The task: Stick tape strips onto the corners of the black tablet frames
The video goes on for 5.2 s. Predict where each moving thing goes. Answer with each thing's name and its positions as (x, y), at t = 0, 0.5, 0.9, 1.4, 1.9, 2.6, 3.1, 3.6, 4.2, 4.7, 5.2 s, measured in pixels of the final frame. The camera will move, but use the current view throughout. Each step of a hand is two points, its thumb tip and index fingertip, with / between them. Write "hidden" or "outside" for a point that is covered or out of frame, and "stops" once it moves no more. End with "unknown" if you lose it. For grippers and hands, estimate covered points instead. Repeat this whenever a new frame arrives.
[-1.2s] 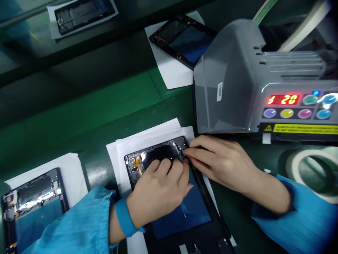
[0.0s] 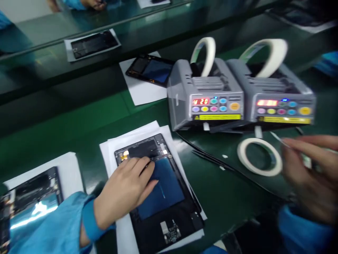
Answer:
black tablet frame with white paper sheet: (157, 190) (157, 190) (157, 190) (157, 190) (157, 190) (120, 205) outside stops
black tablet frame with white paper sheet: (153, 71) (153, 71) (153, 71) (153, 71) (153, 71) (153, 71) (114, 95) (121, 95) (94, 106) (69, 116) (120, 235)
small tape strip: (258, 132) (127, 155) (134, 155) (131, 156) (126, 156) hidden hidden hidden hidden hidden hidden
left hand: (151, 180)/(150, 165) (126, 181)/(125, 162) (127, 181)/(126, 163) (127, 181)/(126, 164) (114, 153)/(116, 147) (48, 183)/(56, 175) outside (63, 170)/(67, 159) (86, 125)/(84, 120) (70, 115)/(76, 116) (114, 238)/(122, 203)

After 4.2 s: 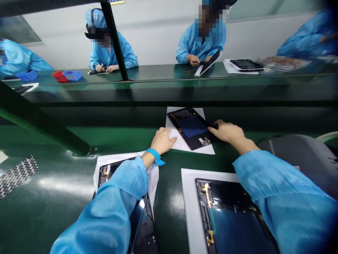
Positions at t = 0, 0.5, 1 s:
black tablet frame with white paper sheet: (191, 128) (179, 129) outside
left hand: (176, 139)/(172, 133) (170, 126)/(168, 128) outside/(236, 245)
right hand: (208, 128)/(214, 126) (189, 139)/(195, 134) outside

